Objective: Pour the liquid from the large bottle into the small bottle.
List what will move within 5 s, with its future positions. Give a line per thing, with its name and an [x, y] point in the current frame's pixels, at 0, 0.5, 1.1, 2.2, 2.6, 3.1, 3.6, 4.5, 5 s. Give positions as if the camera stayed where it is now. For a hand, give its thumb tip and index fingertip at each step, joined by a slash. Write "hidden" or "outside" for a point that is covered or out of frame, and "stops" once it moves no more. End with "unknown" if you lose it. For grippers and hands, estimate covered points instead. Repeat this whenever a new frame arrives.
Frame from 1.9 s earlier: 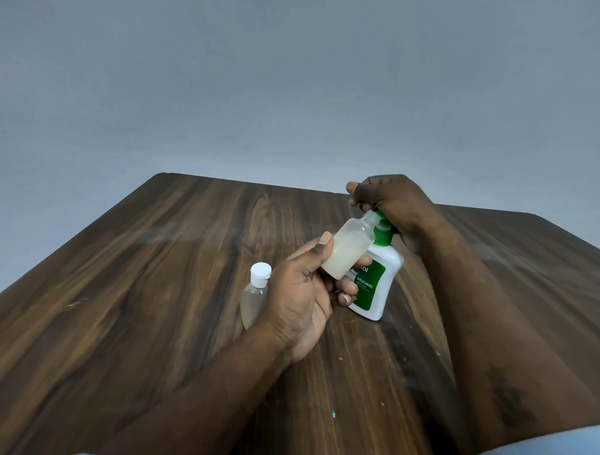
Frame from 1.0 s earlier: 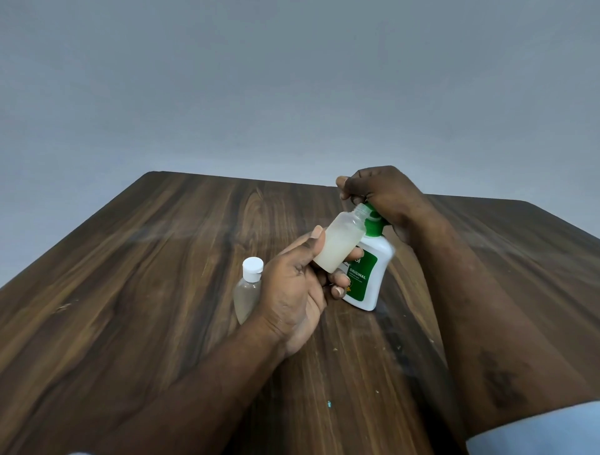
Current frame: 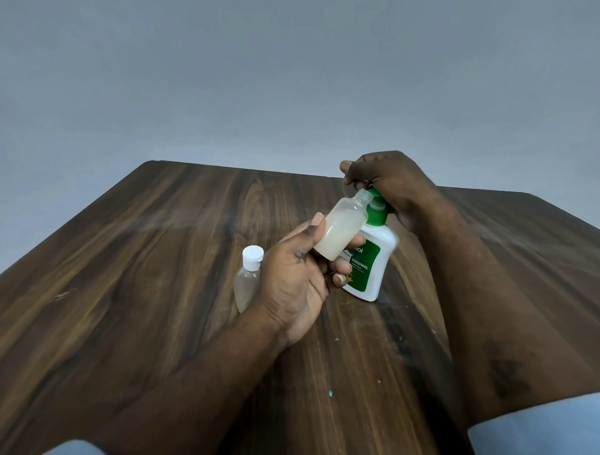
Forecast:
right hand: [345, 174]/[348, 185] [346, 174]/[345, 185] [343, 177]/[343, 188] [341, 173]/[346, 187] [341, 174]/[346, 188] [343, 176]/[347, 189] [342, 172]/[347, 185] [343, 160]/[349, 178] [342, 163]/[349, 181]

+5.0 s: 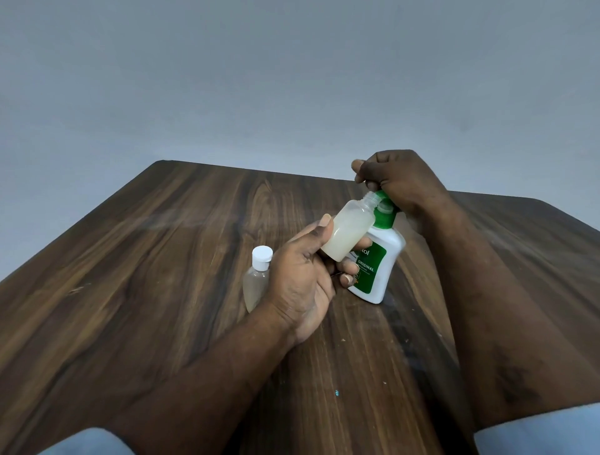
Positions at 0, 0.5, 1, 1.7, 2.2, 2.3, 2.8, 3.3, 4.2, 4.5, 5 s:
right hand: [351, 166]/[357, 184] [351, 168]/[356, 185] [356, 171]/[358, 184] [357, 184]/[360, 195] [351, 175]/[356, 190] [351, 174]/[357, 190] [358, 180]/[357, 188] [357, 181]/[359, 191] [355, 166]/[362, 182] [354, 178]/[362, 189] [352, 175]/[359, 188]

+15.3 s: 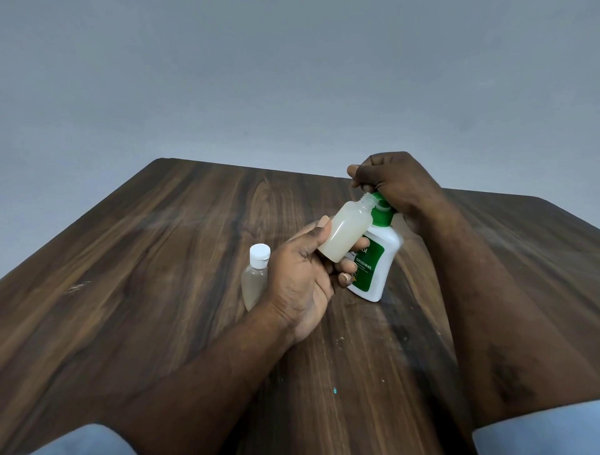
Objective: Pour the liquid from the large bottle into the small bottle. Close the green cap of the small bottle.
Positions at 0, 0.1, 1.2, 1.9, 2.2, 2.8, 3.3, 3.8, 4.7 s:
small translucent open-neck bottle: [346, 230] [345, 230] [346, 230] [346, 231] [350, 229] [354, 224] [350, 226] [353, 232] [390, 281]
large white and green pump bottle: [374, 256] [375, 256] [376, 257] [378, 254] [379, 256] [381, 256] [382, 259] [388, 264] [388, 264]
left hand: [323, 223]/[351, 225] [324, 224]/[351, 225] [323, 222]/[350, 224] [323, 223]/[351, 225] [326, 224]/[354, 223] [337, 225]/[354, 213] [337, 231]/[352, 216] [353, 241]/[361, 222] [402, 299]/[388, 255]
right hand: [354, 174]/[355, 186] [356, 176]/[355, 186] [351, 171]/[356, 185] [356, 161]/[362, 178] [360, 149]/[364, 170] [371, 166]/[377, 180] [385, 163]/[392, 188] [418, 209]/[431, 232] [451, 300]/[455, 294]

